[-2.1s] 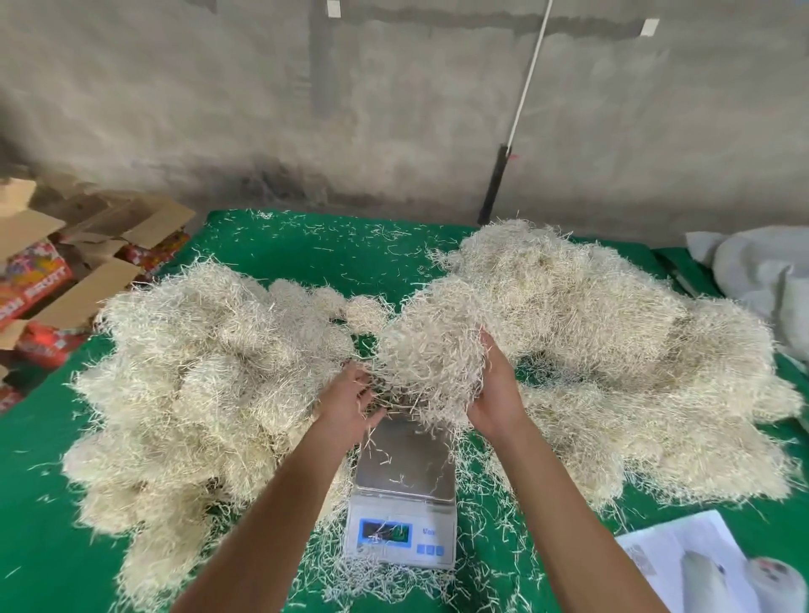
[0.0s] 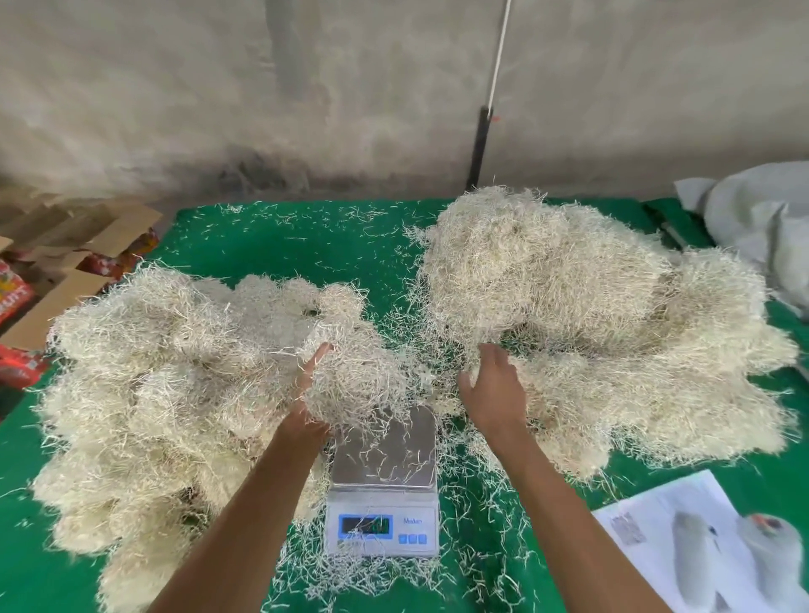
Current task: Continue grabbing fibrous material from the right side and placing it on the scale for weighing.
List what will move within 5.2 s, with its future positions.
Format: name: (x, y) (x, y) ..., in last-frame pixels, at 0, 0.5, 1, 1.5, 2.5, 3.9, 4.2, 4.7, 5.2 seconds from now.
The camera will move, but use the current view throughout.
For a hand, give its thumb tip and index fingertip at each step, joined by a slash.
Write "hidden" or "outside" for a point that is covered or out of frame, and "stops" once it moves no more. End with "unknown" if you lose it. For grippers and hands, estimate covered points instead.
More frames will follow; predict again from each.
clump of pale shredded fibers: hidden (396, 396) (384, 439) (380, 444) (370, 434) (333, 367) (338, 377) (384, 425) (368, 440)
right hand: (460, 371)/(481, 342) (416, 386)/(410, 374) (415, 408)/(430, 375) (432, 408)/(437, 409) (383, 409)/(389, 413) (486, 340)/(486, 333) (558, 291)/(575, 305) (484, 369)/(501, 364) (451, 428)/(456, 420)

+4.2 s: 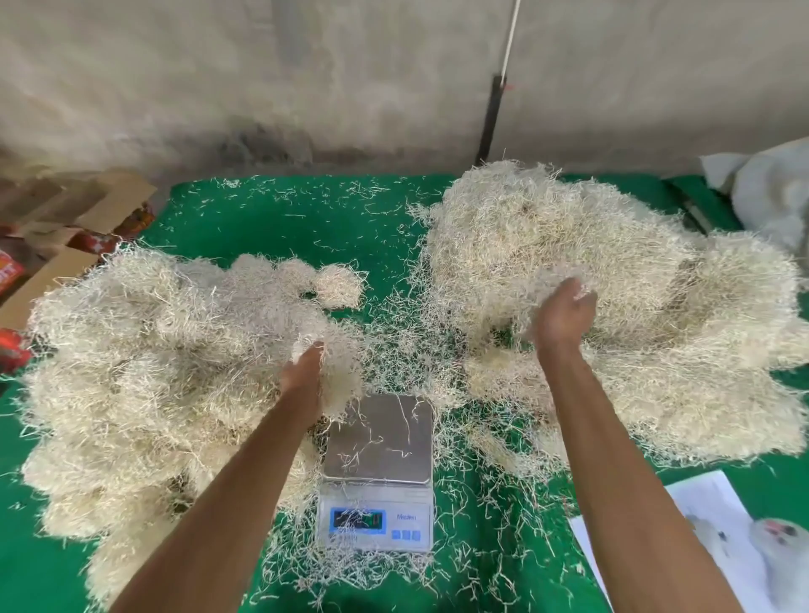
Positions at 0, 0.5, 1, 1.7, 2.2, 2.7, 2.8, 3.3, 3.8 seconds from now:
clump of pale shredded fibers: (331, 367) (377, 419) (360, 435) (362, 441) (365, 441) (351, 395) (354, 392) (351, 366) (365, 363)
left hand: (319, 342)/(306, 364) (387, 392)/(349, 389) (359, 433)/(342, 403) (320, 437)/(310, 419) (338, 427)/(323, 424) (347, 364)/(308, 373) (350, 357)/(312, 363) (342, 338)/(308, 345) (360, 329)/(341, 339)
right hand: (569, 279)/(588, 294) (485, 363)/(504, 357) (448, 424)/(455, 415) (429, 438)/(436, 424) (412, 419)/(420, 409) (380, 363)/(387, 359) (373, 360)/(374, 364) (397, 318)/(415, 304) (462, 295)/(462, 294)

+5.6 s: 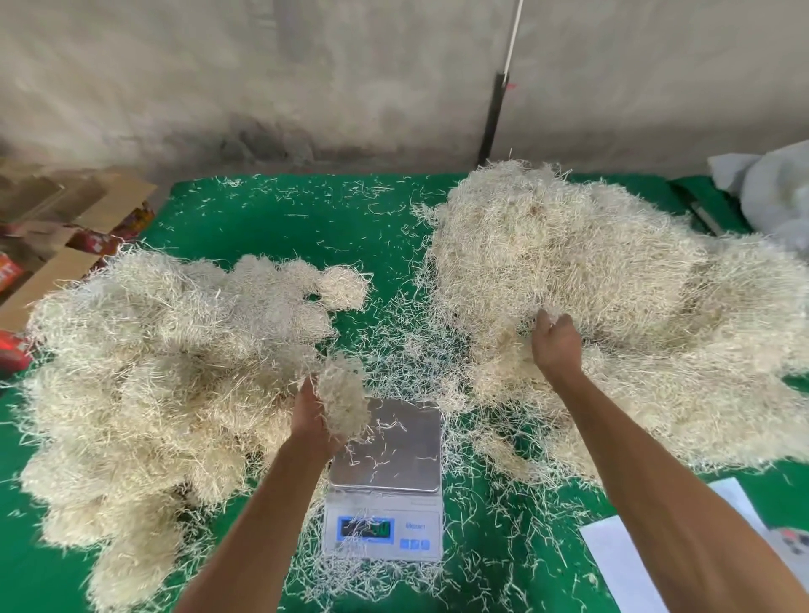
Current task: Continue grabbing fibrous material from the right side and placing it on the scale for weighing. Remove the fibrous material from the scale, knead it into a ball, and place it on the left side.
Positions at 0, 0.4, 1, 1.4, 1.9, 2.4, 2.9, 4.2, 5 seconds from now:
clump of pale shredded fibers: (341, 396) (376, 406) (391, 415) (376, 445) (376, 445) (376, 445) (316, 411) (305, 333) (322, 320)
left hand: (318, 376)/(336, 383) (357, 380)/(379, 388) (339, 438)/(342, 427) (321, 487)/(320, 466) (317, 466)/(324, 453) (303, 481)/(310, 461) (292, 412)/(317, 400) (287, 316)/(312, 301) unknown
right hand: (539, 312)/(552, 323) (527, 319)/(550, 297) (384, 430)/(414, 384) (413, 418)/(425, 419) (419, 431)/(423, 438) (402, 407)/(402, 415) (278, 410)/(289, 404) (266, 309)/(269, 294) (310, 331)/(305, 282)

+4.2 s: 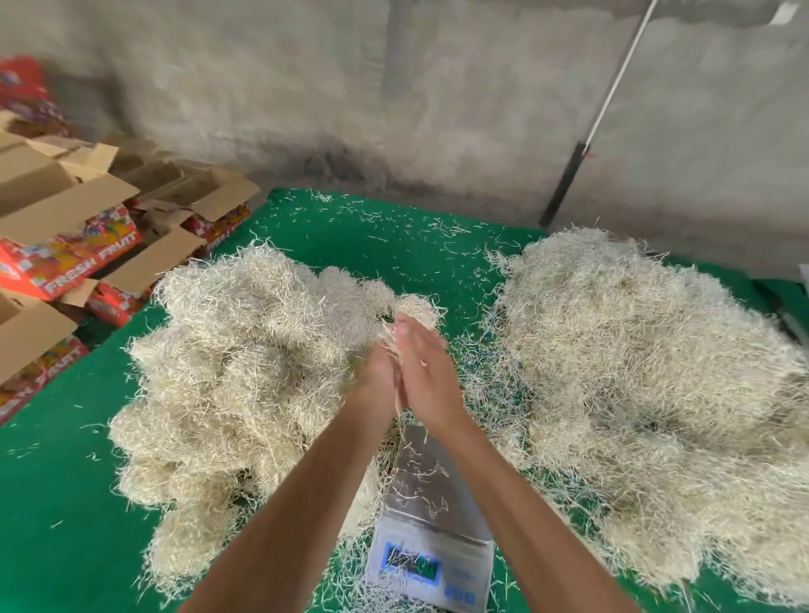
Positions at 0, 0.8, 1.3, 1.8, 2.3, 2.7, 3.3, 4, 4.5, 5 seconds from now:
clump of pale shredded fibers: (393, 354) (397, 344) (388, 316) stops
clump of pale shredded fibers: hidden hidden hidden (575, 431) (538, 390) (496, 396) (448, 402) (441, 370) (430, 360) (418, 338)
right hand: (395, 328)/(390, 313) (397, 353)/(401, 306) (454, 381)/(469, 360) (584, 441)/(614, 420) (580, 394)/(565, 398) (519, 377)/(509, 392) (492, 390)/(495, 369) (467, 373)/(490, 333) (536, 359)/(557, 362) (540, 358)/(570, 365)

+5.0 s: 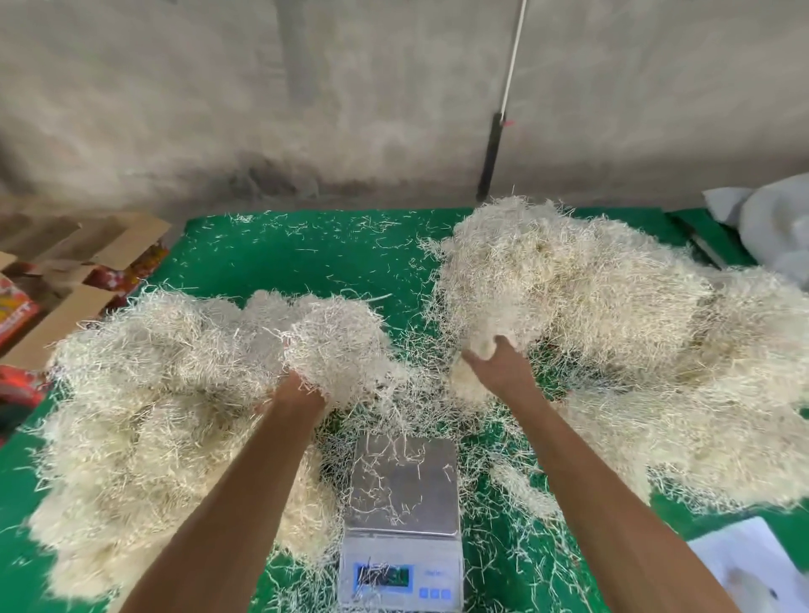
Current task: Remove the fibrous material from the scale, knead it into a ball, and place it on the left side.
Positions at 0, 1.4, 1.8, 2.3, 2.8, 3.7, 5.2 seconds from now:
clump of pale shredded fibers: (339, 350) (408, 477) (408, 477) (408, 477) (327, 458) (357, 428) (380, 458)
left hand: (301, 381)/(275, 377) (334, 461)/(337, 470) (346, 480)/(351, 481) (346, 491)/(352, 494) (332, 452)/(347, 461) (339, 391)/(319, 400) (330, 482)/(336, 499)
right hand: (466, 341)/(500, 340) (443, 419)/(446, 450) (443, 444)/(467, 445) (422, 450)/(474, 433) (320, 495)/(345, 449) (463, 356)/(456, 372) (447, 469)/(448, 488)

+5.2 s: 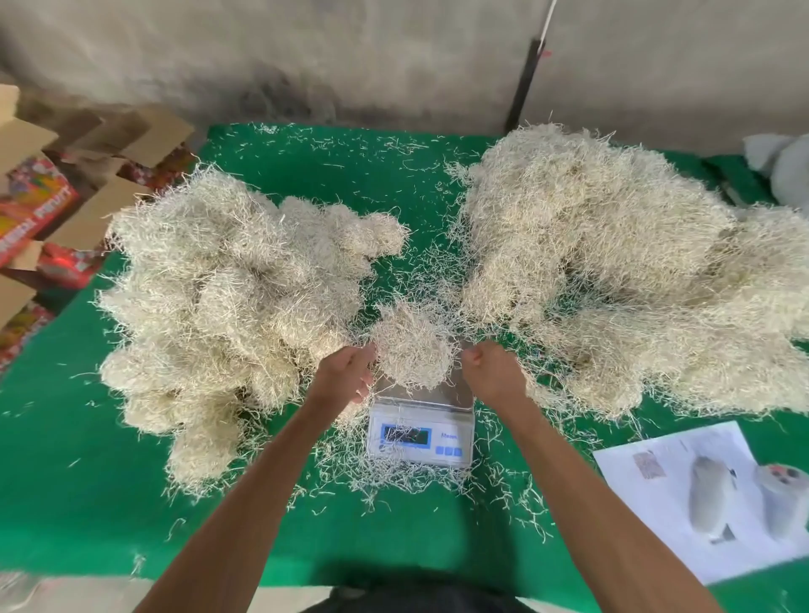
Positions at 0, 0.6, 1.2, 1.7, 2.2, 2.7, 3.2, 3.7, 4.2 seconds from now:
clump of pale shredded fibers: (413, 344) (413, 344) (365, 304) (370, 344) (383, 349) (409, 343) (427, 335) (422, 349) (422, 349)
left hand: (370, 349)/(374, 365) (348, 357)/(349, 360) (368, 290)/(346, 317) (364, 310)/(362, 317) (395, 334)/(365, 327) (412, 314)/(394, 314) (397, 360)/(396, 360) (359, 396)/(362, 397) (352, 381)/(363, 389)
right hand: (471, 352)/(470, 366) (394, 332)/(448, 294) (360, 330)/(372, 313) (482, 238)/(477, 260) (518, 219)/(514, 221) (526, 305)/(540, 302) (433, 348)/(455, 331) (477, 368)/(478, 370) (473, 380)/(466, 388)

